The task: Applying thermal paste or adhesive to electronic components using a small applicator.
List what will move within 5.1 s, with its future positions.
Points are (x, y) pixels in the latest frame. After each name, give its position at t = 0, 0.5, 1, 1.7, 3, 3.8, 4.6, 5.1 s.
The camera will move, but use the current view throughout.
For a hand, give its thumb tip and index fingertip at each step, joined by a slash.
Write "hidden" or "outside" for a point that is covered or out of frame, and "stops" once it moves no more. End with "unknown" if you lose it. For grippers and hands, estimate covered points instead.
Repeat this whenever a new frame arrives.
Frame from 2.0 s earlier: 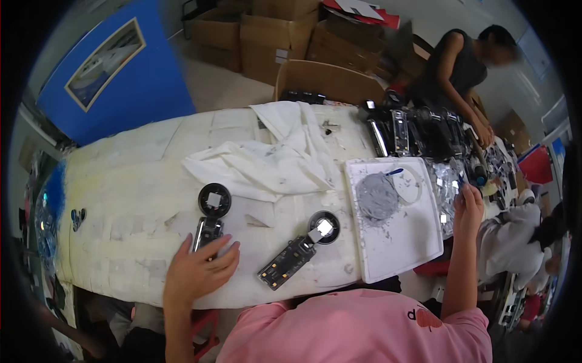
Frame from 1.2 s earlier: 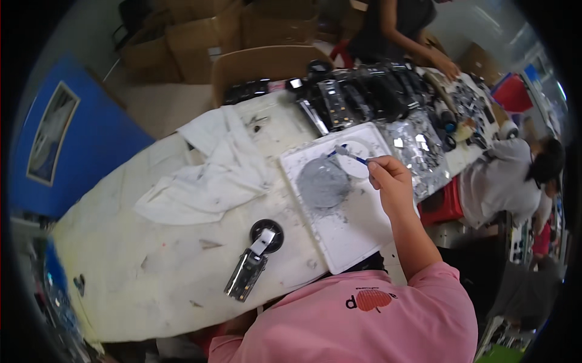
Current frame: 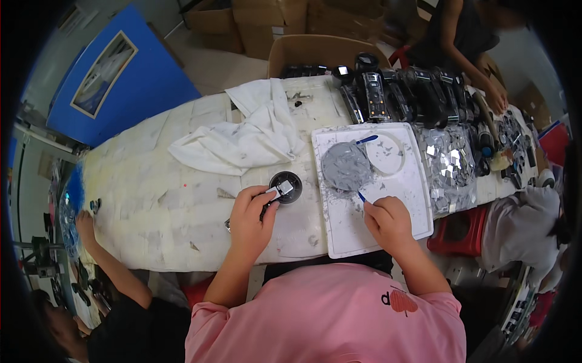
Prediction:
black handheld device with round head: (267, 202) (265, 209) (264, 208) (261, 205) (268, 207) (174, 196) (174, 203) (174, 203)
black handheld device with round head: (373, 89) (373, 89) (373, 89) (373, 89) (373, 89) (367, 82) (319, 176) (271, 215)
blue-handled applicator: (361, 196) (303, 205) (326, 192) (298, 208) (299, 201) (360, 191) stops
small square metal plate: (274, 193) (278, 197) (277, 195) (277, 195) (285, 188) (174, 175) stops
left hand: (274, 206)/(271, 195) (276, 210)/(263, 200) (274, 207)/(258, 200) (273, 205)/(259, 196) (274, 218)/(264, 193) (176, 203)/(153, 192) (302, 179)/(260, 148) (272, 231)/(286, 194)
right hand: (367, 213)/(367, 208) (318, 219)/(317, 210) (338, 211)/(338, 206) (311, 220)/(309, 216) (314, 218)/(309, 213) (360, 100)/(382, 75) (336, 208)/(342, 170) (435, 175)/(441, 169)

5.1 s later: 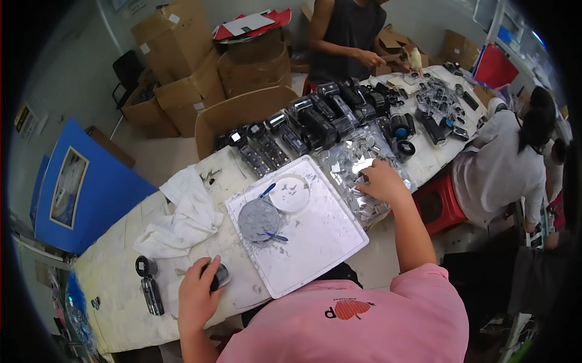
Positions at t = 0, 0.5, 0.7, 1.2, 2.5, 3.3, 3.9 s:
small square metal plate: hidden (364, 163) (327, 196) (220, 280) (216, 278) (223, 271) (222, 268)
left hand: (222, 291)/(217, 260) (216, 290)/(212, 278) (220, 286)/(215, 274) (225, 287)/(214, 279) (224, 286)/(219, 276) (227, 281)/(221, 274) (228, 280)/(218, 273)
right hand: (362, 184)/(367, 175) (356, 165)/(358, 163) (281, 221)/(280, 215) (234, 275)/(231, 273) (285, 249)/(284, 236) (291, 243)/(287, 238) (290, 237)/(285, 233)

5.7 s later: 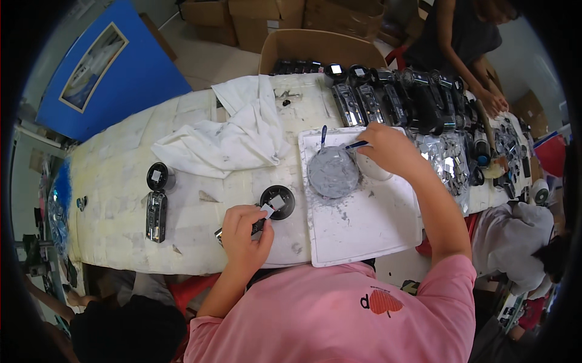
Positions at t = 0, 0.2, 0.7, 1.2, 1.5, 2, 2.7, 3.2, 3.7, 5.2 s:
blue-handled applicator: (354, 146) (355, 151) (364, 186) (363, 186) (363, 180) (364, 166) (357, 172) (355, 172) (358, 173) (383, 180)
blue-handled applicator: (324, 136) (324, 136) (324, 136) (324, 136) (321, 132) (319, 148) (338, 166) (343, 164) (336, 159) (328, 141)
left hand: (266, 222)/(262, 214) (267, 222)/(263, 213) (265, 222)/(263, 212) (285, 191)/(286, 174) (321, 134)/(322, 124) (312, 145)/(312, 139) (330, 162)/(330, 158) (337, 161)/(336, 156) (331, 156)/(329, 152) (323, 137)/(322, 136)
right hand: (363, 146)/(360, 137) (371, 157)/(371, 153) (374, 199)/(374, 192) (373, 197)/(373, 189) (376, 190)/(372, 182) (374, 172)/(372, 165) (368, 177)/(364, 170) (366, 179)/(362, 174) (377, 192)/(370, 180) (398, 185)/(396, 180)

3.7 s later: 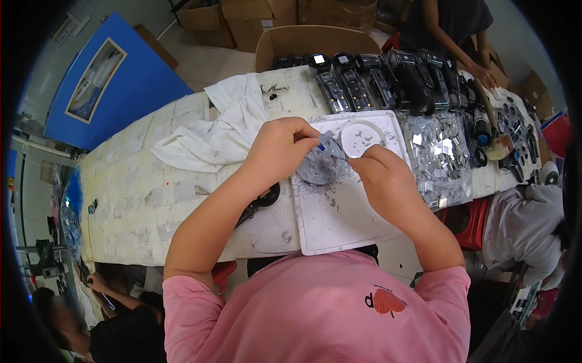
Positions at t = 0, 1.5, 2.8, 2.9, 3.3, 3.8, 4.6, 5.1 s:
blue-handled applicator: (341, 158) (369, 164) (353, 179) (350, 181) (350, 187) (349, 185) (357, 180) (320, 193)
blue-handled applicator: (320, 146) (310, 129) (302, 121) stops
left hand: (314, 143)/(313, 139) (304, 125)/(304, 124) (254, 210)/(253, 198) (252, 211)/(251, 199) (257, 212)/(250, 203) stops
right hand: (363, 176)/(354, 164) (386, 169)/(383, 163) (364, 191)/(364, 182) (362, 193)/(361, 183) (365, 195)/(365, 186) (363, 197)/(364, 192) (368, 183)/(365, 181) (333, 194)/(331, 192)

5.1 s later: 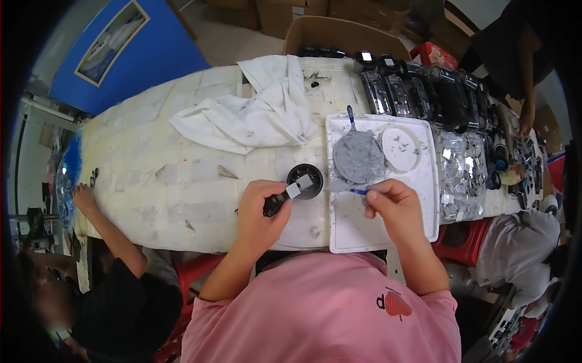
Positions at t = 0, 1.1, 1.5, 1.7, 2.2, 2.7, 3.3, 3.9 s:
black handheld device with round head: (278, 200) (286, 194) (283, 194) (282, 197) (284, 195) (285, 197) (278, 196) (265, 194)
blue-handled applicator: (356, 191) (379, 177) (359, 181) (359, 182) (356, 183) (324, 192) (333, 191) (339, 181)
small square metal plate: (293, 191) hidden hidden hidden (309, 177) (307, 178) (297, 178) (283, 176)
left hand: (288, 203)/(281, 189) (302, 188)/(306, 181) (300, 191)/(304, 179) (300, 191)/(306, 179) (299, 191)/(303, 185) (287, 212)/(273, 188) (276, 209)/(265, 185) (264, 208)/(251, 185)
right hand: (370, 194)/(367, 192) (387, 188)/(387, 180) (369, 192)/(369, 183) (369, 194)/(369, 185) (367, 192)/(367, 184) (338, 210)/(333, 202) (348, 209)/(346, 199) (352, 200)/(349, 195)

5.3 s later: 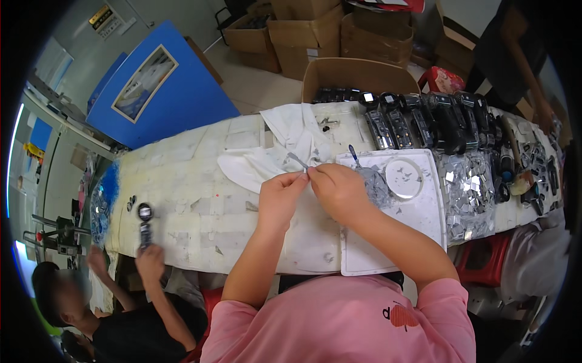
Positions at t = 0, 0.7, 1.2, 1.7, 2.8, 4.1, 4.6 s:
black handheld device with round head: (376, 123) (376, 123) (376, 123) (376, 123) (376, 123) (351, 131) (300, 233)
blue-handled applicator: (304, 166) (300, 166) (293, 170) (293, 174) (392, 209) stops
left hand: (303, 176)/(305, 175) (289, 172)/(292, 172) (289, 177)/(293, 179) (279, 175)/(284, 176) (271, 191)/(275, 175) (328, 107)/(352, 109) (311, 244)/(315, 211)
right hand: (317, 181)/(313, 170) (312, 182)/(312, 174) (303, 177)/(303, 180) (302, 181)/(303, 185) (420, 202)/(421, 194) (465, 192)/(464, 190) (472, 194)/(474, 187)

